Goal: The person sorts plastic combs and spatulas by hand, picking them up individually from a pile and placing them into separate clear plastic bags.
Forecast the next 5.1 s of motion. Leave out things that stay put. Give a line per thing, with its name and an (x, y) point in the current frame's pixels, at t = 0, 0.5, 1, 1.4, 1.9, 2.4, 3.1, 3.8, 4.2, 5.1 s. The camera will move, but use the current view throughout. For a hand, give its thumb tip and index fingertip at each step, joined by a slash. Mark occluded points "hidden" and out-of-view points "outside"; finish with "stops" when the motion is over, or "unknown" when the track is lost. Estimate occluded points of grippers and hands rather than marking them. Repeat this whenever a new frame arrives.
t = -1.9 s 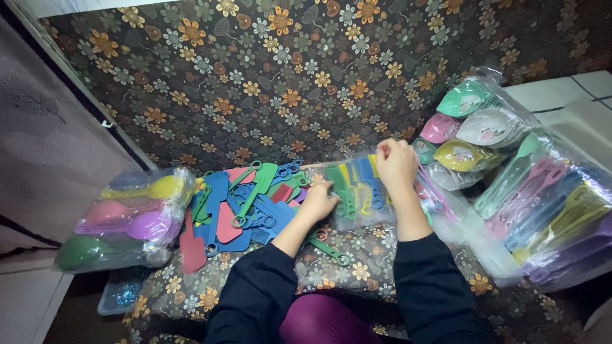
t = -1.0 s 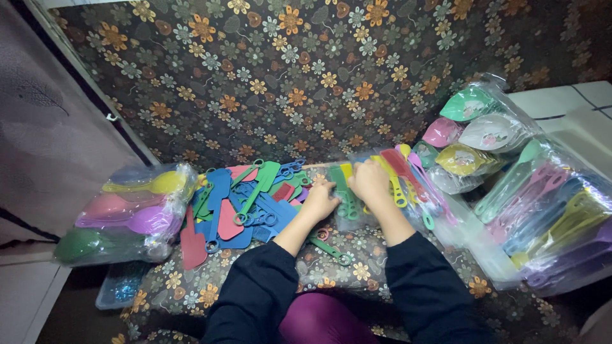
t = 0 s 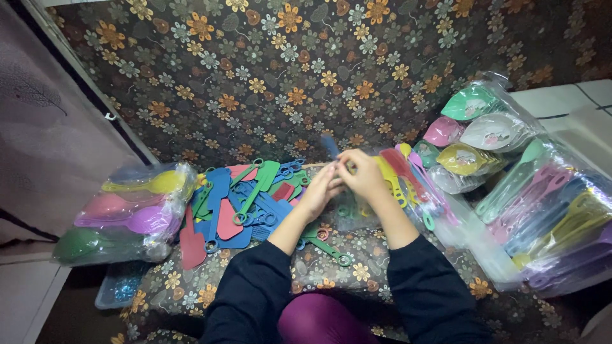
bagged blue combs: (332, 153) (314, 156) (318, 158) (324, 163) (331, 157) (324, 156) (316, 168) (325, 169) (323, 157) (307, 179)
bagged blue comb: hidden (366, 177) (362, 169) (363, 178) (330, 150) hidden hidden hidden hidden hidden
left hand: (334, 167)/(339, 159) (320, 163)/(315, 155) (320, 165)/(316, 158) (328, 168)/(325, 161) (335, 172)/(333, 158) (321, 164)/(322, 158) (314, 162)/(309, 162) (328, 165)/(319, 162) (320, 162)/(320, 157) (286, 153)/(274, 141)
right hand: (338, 166)/(342, 167) (365, 154)/(366, 152) (361, 180)/(372, 174) (371, 158)/(377, 162) (336, 166)/(339, 167) (328, 167)/(326, 166) (351, 187)/(361, 174) (339, 167)/(339, 163) (324, 173)/(320, 168) (315, 190)/(312, 191)

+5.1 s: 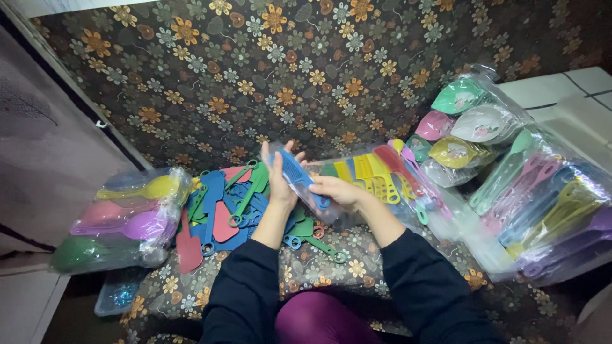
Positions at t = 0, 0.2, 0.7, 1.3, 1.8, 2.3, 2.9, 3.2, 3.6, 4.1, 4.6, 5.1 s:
bagged blue combs: (299, 179) (299, 180) (303, 175) (303, 173) (298, 172) (304, 176) (310, 177) (312, 176) (310, 176) (300, 166) (301, 172) (300, 181)
bagged blue comb: hidden hidden hidden hidden (359, 168) (355, 166) (351, 163) (348, 161) (317, 171) hidden hidden hidden
left hand: (277, 153)/(265, 142) (281, 151)/(270, 142) (285, 152)/(262, 144) (268, 152)/(268, 144) (296, 157)/(303, 155) (306, 159)/(312, 159) (311, 164)/(314, 159) (311, 165)/(307, 159) (307, 157)/(312, 154) (303, 157)/(305, 154) (295, 155)/(251, 146) (289, 153)/(270, 145)
right hand: (307, 188)/(304, 190) (312, 184)/(306, 190) (317, 180)/(312, 184) (319, 178)/(309, 170) (360, 147)/(359, 143) (353, 176)/(354, 175) (354, 173)/(356, 172) (352, 151)/(356, 153) (322, 171)/(325, 172) (310, 182)/(311, 169) (311, 199)/(310, 171) (300, 204)/(304, 180)

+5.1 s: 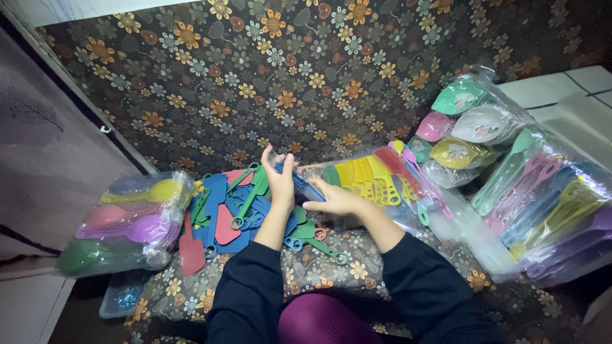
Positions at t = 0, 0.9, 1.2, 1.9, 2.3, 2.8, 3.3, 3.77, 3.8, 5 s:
bagged blue combs: (300, 183) (318, 161) (313, 182) (323, 192) (322, 192) (325, 193) (328, 192) (328, 182) stops
bagged red spatula: (391, 162) (391, 162) (391, 162) (391, 162) (391, 162) (384, 152) (388, 158) (395, 152) stops
left hand: (289, 155)/(271, 147) (295, 155)/(287, 146) (320, 179)/(298, 145) (319, 193)/(322, 177) (318, 192)/(319, 177) (321, 193)/(323, 181) (320, 182)/(321, 174) (382, 189)/(375, 192) (383, 189)/(374, 192) (391, 189)/(374, 183)
right hand: (300, 205)/(304, 182) (324, 171)/(328, 151) (319, 182)/(318, 164) (337, 196)/(336, 187) (336, 191)/(335, 184) (371, 169)/(370, 169) (380, 174)/(393, 162) (387, 162)/(402, 153) (387, 162)/(402, 153) (397, 158)/(403, 160)

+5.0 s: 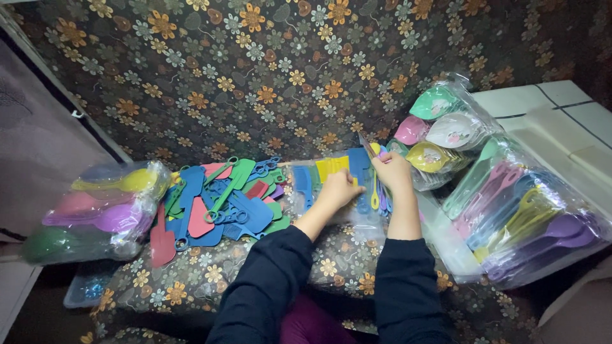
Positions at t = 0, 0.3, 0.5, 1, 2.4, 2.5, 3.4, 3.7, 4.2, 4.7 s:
bagged blue comb: (358, 167) (356, 171) (344, 173) (305, 167) hidden hidden hidden hidden hidden hidden
bagged blue comb: hidden hidden (360, 170) (360, 170) (360, 170) (360, 170) (355, 167) (354, 167) (312, 165) hidden
bagged yellow combs: (335, 170) (334, 174) (334, 174) (334, 174) (336, 170) (337, 170) (334, 169) (341, 182) stops
bagged red spatula: (369, 150) (369, 149) (368, 149) (364, 152) (363, 150) (362, 150) (365, 153) (364, 151) (363, 155) (359, 159)
left hand: (366, 190)/(351, 184) (355, 188)/(347, 179) (341, 180)/(335, 167) (303, 180)/(304, 166) (352, 189)/(350, 176) (347, 187)/(353, 178) (359, 187)/(348, 189) (360, 171)/(355, 181) (326, 192)/(311, 172) (316, 195)/(305, 190)
right hand: (374, 160)/(380, 162) (374, 160)/(379, 163) (373, 160)/(379, 162) (369, 163)/(376, 164) (369, 162)/(376, 163) (369, 162)/(376, 163) (369, 163)/(377, 164) (369, 163)/(377, 164) (364, 165)/(372, 167) (359, 168)/(370, 166)

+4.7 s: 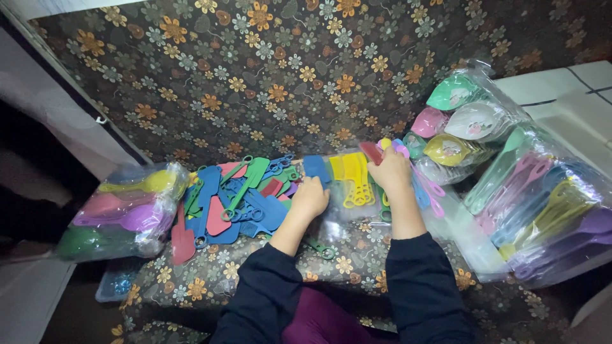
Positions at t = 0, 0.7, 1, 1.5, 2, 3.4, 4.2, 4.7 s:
bagged yellow combs: (352, 178) (352, 178) (355, 174) (359, 169) (359, 171) (327, 149) (305, 146) (302, 151)
bagged red spatula: (372, 154) (371, 156) (371, 155) (372, 150) (371, 151) hidden (360, 164) (360, 164)
bagged green spatulas: hidden hidden hidden hidden hidden (341, 149) (375, 140) (394, 167)
left hand: (328, 192)/(317, 186) (351, 193)/(335, 192) (356, 189)/(348, 193) (365, 169)/(363, 169) (374, 172)/(346, 157) (333, 152)/(332, 148) (305, 152)/(312, 148) (307, 150)/(310, 148)
right hand: (372, 163)/(383, 160) (370, 171)/(382, 159) (370, 168)/(382, 159) (374, 162)/(382, 157) (373, 163)/(381, 157) (348, 156)/(347, 164) (390, 150)/(390, 144) (416, 167)/(408, 161)

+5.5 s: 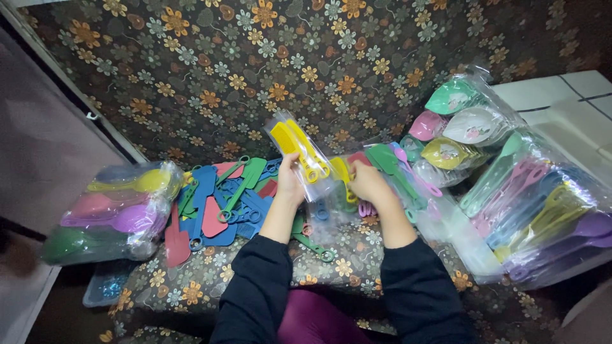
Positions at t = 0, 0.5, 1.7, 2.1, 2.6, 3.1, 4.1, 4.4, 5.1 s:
bagged yellow combs: (298, 150) (296, 149) (277, 147) stops
bagged green spatulas: (390, 169) (390, 169) (390, 169) (390, 169) (390, 169) (390, 169) (356, 148) (388, 149) (390, 172)
bagged yellow comb: (342, 177) (334, 170) (335, 161) (321, 193) stops
bagged green combs: hidden hidden (335, 192) (333, 176) (337, 184) (337, 184) (337, 184) (337, 184) (334, 180)
left hand: (302, 150)/(304, 147) (297, 151)/(300, 148) (276, 150)/(282, 143) stops
right hand: (349, 187)/(351, 178) (335, 182)/(343, 159) (346, 165)/(343, 147) (329, 195)/(326, 190) (341, 189)/(355, 187) (346, 185)/(352, 189) (354, 171)/(362, 160) (391, 161)/(400, 154) (342, 183)/(346, 181)

